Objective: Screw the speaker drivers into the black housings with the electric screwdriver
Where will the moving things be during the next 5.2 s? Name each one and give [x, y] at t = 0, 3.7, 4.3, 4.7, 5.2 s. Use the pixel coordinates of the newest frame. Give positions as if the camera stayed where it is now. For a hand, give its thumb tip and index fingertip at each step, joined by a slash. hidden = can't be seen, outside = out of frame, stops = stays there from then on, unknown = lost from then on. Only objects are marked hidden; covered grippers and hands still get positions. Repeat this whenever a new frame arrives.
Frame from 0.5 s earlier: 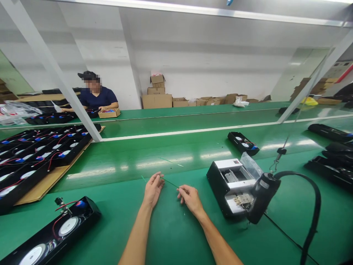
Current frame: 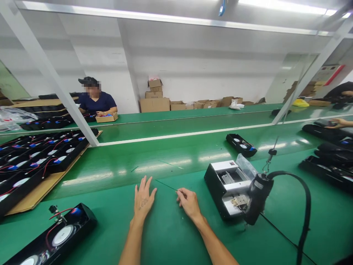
black speaker housing with two drivers: [50, 241] [196, 253] [192, 248] [193, 250] [195, 251]
left hand: [153, 187]/[152, 179] [137, 254]/[136, 240] [157, 260]/[158, 243] outside/[180, 248] outside/[181, 262]
right hand: [178, 192]/[176, 196] [225, 255]/[219, 254] [183, 246]/[179, 245] [191, 259]/outside [196, 261]/outside

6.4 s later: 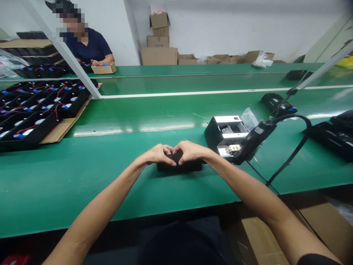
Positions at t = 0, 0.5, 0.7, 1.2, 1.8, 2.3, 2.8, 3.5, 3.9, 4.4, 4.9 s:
black speaker housing with two drivers: [180, 161] [179, 162] [180, 162] [180, 163] [180, 162] [180, 162] [180, 163] [182, 164] [187, 165] [184, 172] [184, 174]
left hand: [176, 165]/[168, 164] [175, 166]/[167, 163] [175, 167]/[169, 164] [176, 167]/[168, 164] [175, 167]/[168, 163] [175, 167]/[168, 163] [175, 168]/[169, 163] [175, 170]/[169, 167] [175, 179]/[173, 171] [174, 185]/[180, 175] [175, 184]/[182, 184]
right hand: [180, 165]/[177, 160] [180, 165]/[175, 160] [178, 170]/[174, 160] [177, 169]/[174, 161] [179, 170]/[175, 160] [179, 169]/[176, 162] [179, 170]/[175, 162] [177, 173]/[175, 165] [179, 177]/[174, 174] [183, 183]/[175, 181] [249, 148]/[271, 140]

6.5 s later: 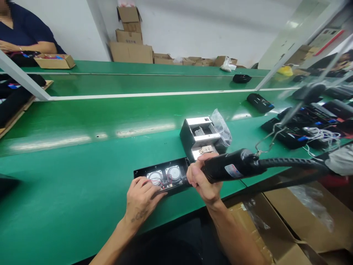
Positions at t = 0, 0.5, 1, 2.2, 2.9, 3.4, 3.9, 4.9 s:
black speaker housing with two drivers: [164, 177] [164, 177] [163, 177] [159, 179] [157, 178] [156, 178] [160, 178] [163, 176]
black electric screwdriver: [226, 167] [221, 174] [217, 180] [183, 170] [178, 175] [180, 175] [188, 172] [283, 152]
left hand: [165, 190]/[160, 190] [164, 190]/[161, 190] [164, 190]/[160, 190] [162, 186]/[156, 186] [159, 187]/[156, 189] [158, 186]/[155, 190] [162, 186]/[156, 187] [164, 189]/[157, 185]

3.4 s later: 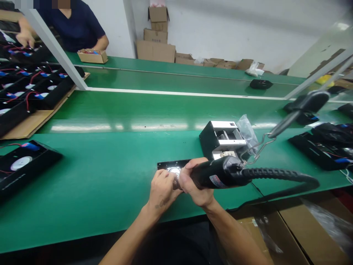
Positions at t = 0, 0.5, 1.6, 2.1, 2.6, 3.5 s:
black electric screwdriver: [214, 174] [225, 172] [338, 170] [272, 153] [285, 154] [311, 156]
right hand: [181, 174]/[188, 167] [188, 174]/[196, 166] [276, 152]/[297, 149] [242, 149]/[250, 144] unknown

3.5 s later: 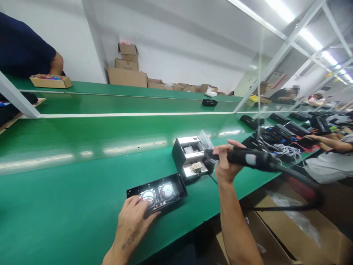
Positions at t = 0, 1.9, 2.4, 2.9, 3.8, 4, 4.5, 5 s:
black speaker housing with two drivers: [157, 195] [151, 195] [150, 191] [156, 195] [161, 201] [163, 206] [149, 200] [112, 177]
black electric screwdriver: [243, 157] hidden [166, 194] [187, 177] [208, 159] stops
left hand: [156, 207]/[149, 205] [159, 206]/[150, 206] [154, 207]/[151, 209] [151, 216]/[151, 200] [132, 216]/[130, 194] [135, 229]/[128, 196] [111, 231]/[126, 224] [99, 210]/[86, 191]

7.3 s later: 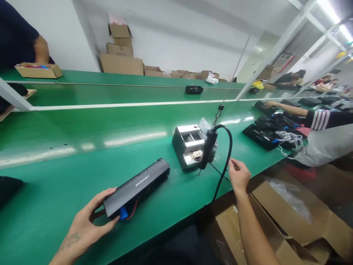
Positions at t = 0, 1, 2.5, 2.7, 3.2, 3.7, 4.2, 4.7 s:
black speaker housing with two drivers: [137, 190] [148, 187] [144, 179] [144, 179] [143, 182] [147, 187] [142, 199] [120, 210]
thin green stick tool: [233, 163] [195, 197] [139, 193] [135, 196] [152, 202] [149, 219] [159, 230] [151, 231]
left hand: [117, 216]/[115, 192] [125, 210]/[125, 186] [123, 201]/[121, 176] [123, 202]/[121, 177] [123, 206]/[121, 179] [132, 220]/[122, 193] [139, 236]/[115, 222] [123, 251]/[88, 251]
right hand: [231, 163]/[229, 163] [188, 203]/[189, 200] [135, 194]/[135, 197] [134, 198]/[134, 200] [143, 202]/[141, 208] [144, 210]/[138, 212] [151, 220]/[144, 222] [146, 220]/[139, 223]

